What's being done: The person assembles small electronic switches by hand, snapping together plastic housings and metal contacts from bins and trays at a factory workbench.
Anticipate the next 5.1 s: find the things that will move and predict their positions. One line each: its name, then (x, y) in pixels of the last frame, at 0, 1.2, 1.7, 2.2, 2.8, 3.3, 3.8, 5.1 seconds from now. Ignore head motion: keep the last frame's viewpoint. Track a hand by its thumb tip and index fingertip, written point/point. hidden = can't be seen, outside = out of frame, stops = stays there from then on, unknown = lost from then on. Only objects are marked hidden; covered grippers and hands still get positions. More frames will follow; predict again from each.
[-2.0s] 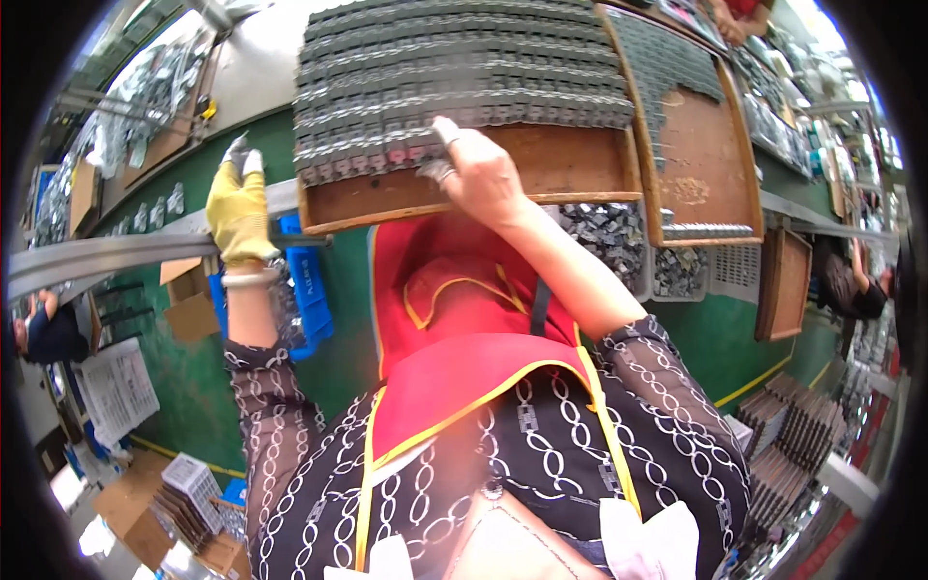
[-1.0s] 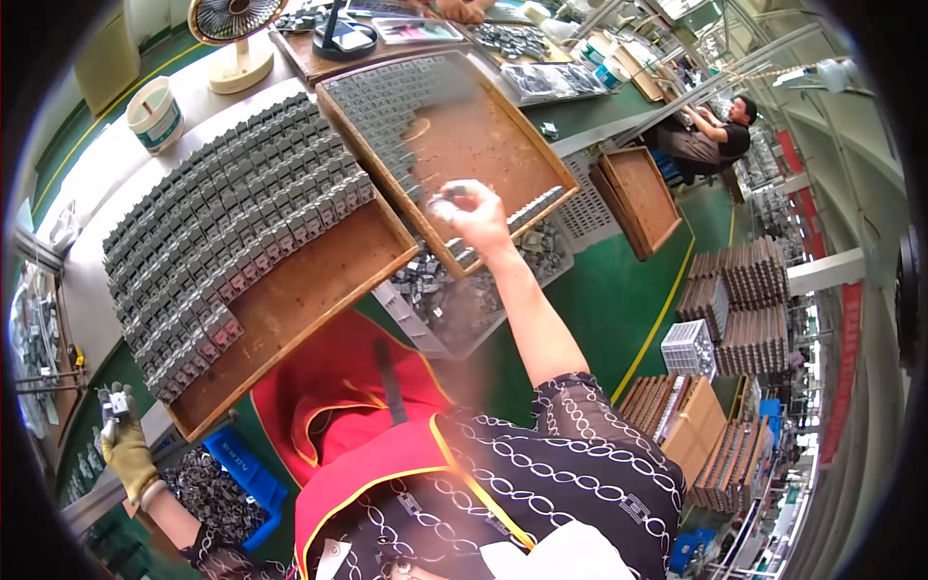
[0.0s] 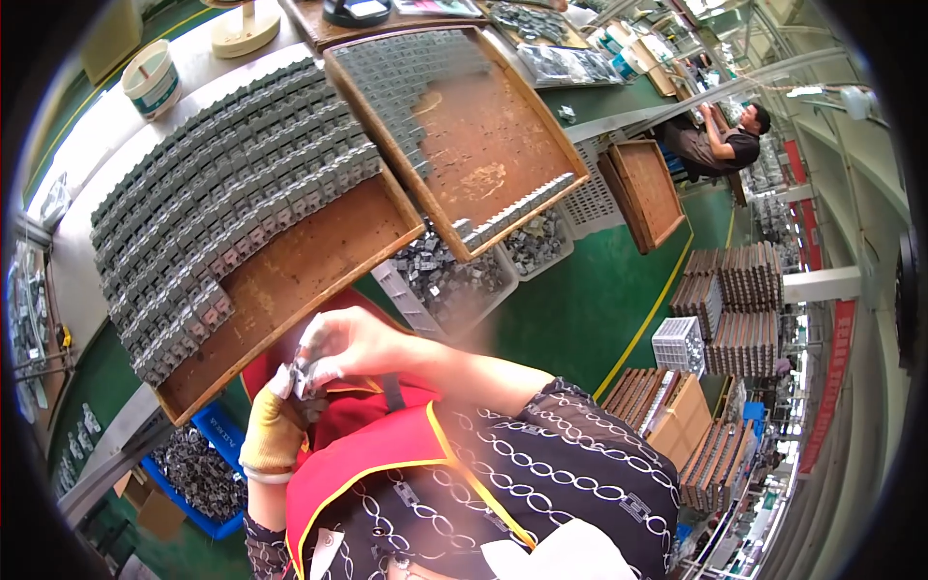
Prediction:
grey switch housing: (300, 380) (314, 387) (323, 399) (297, 377) (242, 277) (237, 283) stops
grey switch housing: hidden (96, 428) (96, 428) (96, 428) (97, 399) (98, 385) (105, 372) (304, 394)
small grey switch insert: hidden hidden hidden hidden hidden (434, 148) (453, 171) hidden
left hand: (285, 371)/(312, 362) (293, 389)/(323, 392) (295, 400)/(324, 404) (288, 379)/(298, 364) (109, 378)/(98, 367) (114, 378)/(98, 371) (101, 389)/(100, 376) (285, 400)/(313, 400)
right hand: (319, 376)/(309, 352) (337, 364)/(322, 351) (340, 387)/(314, 365) (317, 378)/(285, 349) (249, 300)/(237, 254) (434, 157)/(445, 139) (442, 172)/(449, 155) (333, 388)/(303, 358)

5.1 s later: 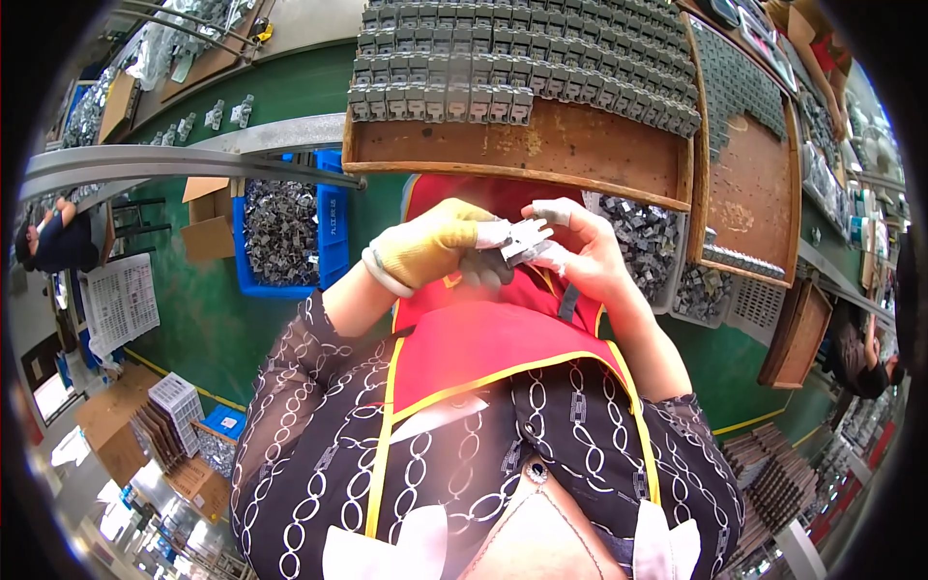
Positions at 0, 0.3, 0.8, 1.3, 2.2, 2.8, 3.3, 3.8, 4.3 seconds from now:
grey switch housing: (523, 241) (517, 219) (539, 109) stops
grey switch housing: (242, 112) (242, 112) (242, 112) (254, 109) (412, 145) (512, 223) (507, 228) (567, 117) (558, 111)
small grey switch insert: hidden hidden hidden (711, 124) (582, 159) (532, 209) hidden hidden hidden
left hand: (500, 231)/(511, 252) (507, 219)/(514, 224) (355, 86)/(354, 67) (269, 109)/(243, 97) (406, 118)/(422, 139) (495, 209)/(506, 234) (495, 230)/(502, 236) (325, 73)/(315, 54) (255, 109)/(233, 96)
right hand: (533, 257)/(527, 212) (525, 242)/(522, 191) (542, 130)/(556, 92) (701, 128)/(715, 118) (596, 170)/(604, 146) (537, 228)/(537, 207) (518, 245)/(513, 202) (572, 137)/(581, 106) (697, 120)/(710, 112)

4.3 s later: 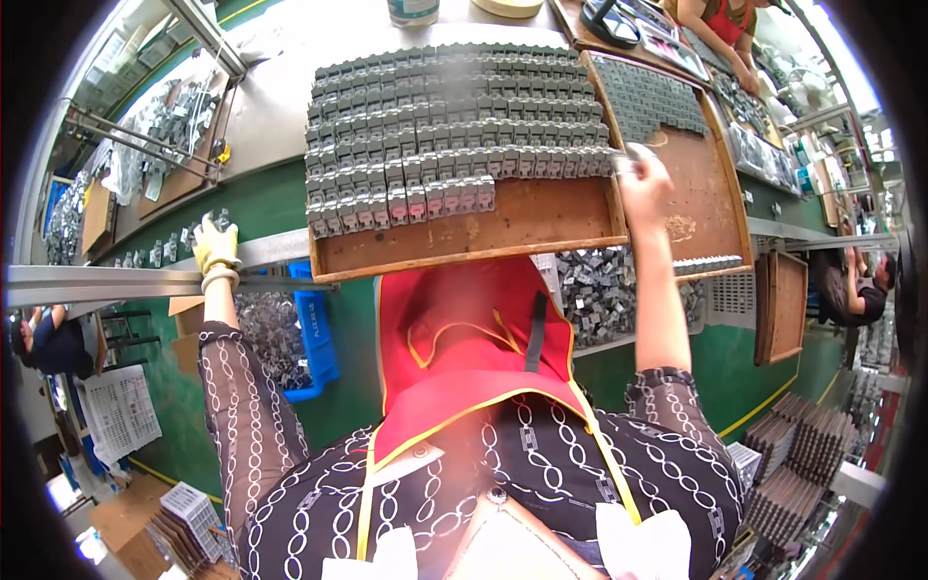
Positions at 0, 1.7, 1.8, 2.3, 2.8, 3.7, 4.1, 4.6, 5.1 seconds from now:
grey switch housing: (219, 220) (473, 309) (472, 316) (478, 279) (504, 187) stops
grey switch housing: hidden (207, 239) (207, 239) (207, 239) (210, 228) (213, 219) (394, 226) (472, 297) (485, 319)
small grey switch insert: hidden hidden hidden hidden hidden (676, 230) (535, 228) (489, 277) hidden
left hand: (227, 226)/(206, 214) (449, 304)/(466, 322) (448, 312)/(463, 327) (458, 278)/(463, 265) (228, 191)/(214, 183) (198, 223)/(206, 211) (364, 221)/(385, 199) (467, 292)/(484, 291) (463, 313)/(473, 324)
right hand: (615, 154)/(625, 142) (494, 314)/(484, 278) (488, 330)/(472, 292) (491, 287)/(488, 245) (499, 207)/(511, 166) (671, 236)/(674, 223) (538, 242)/(544, 223) (505, 294)/(495, 274) (506, 321)/(491, 289)

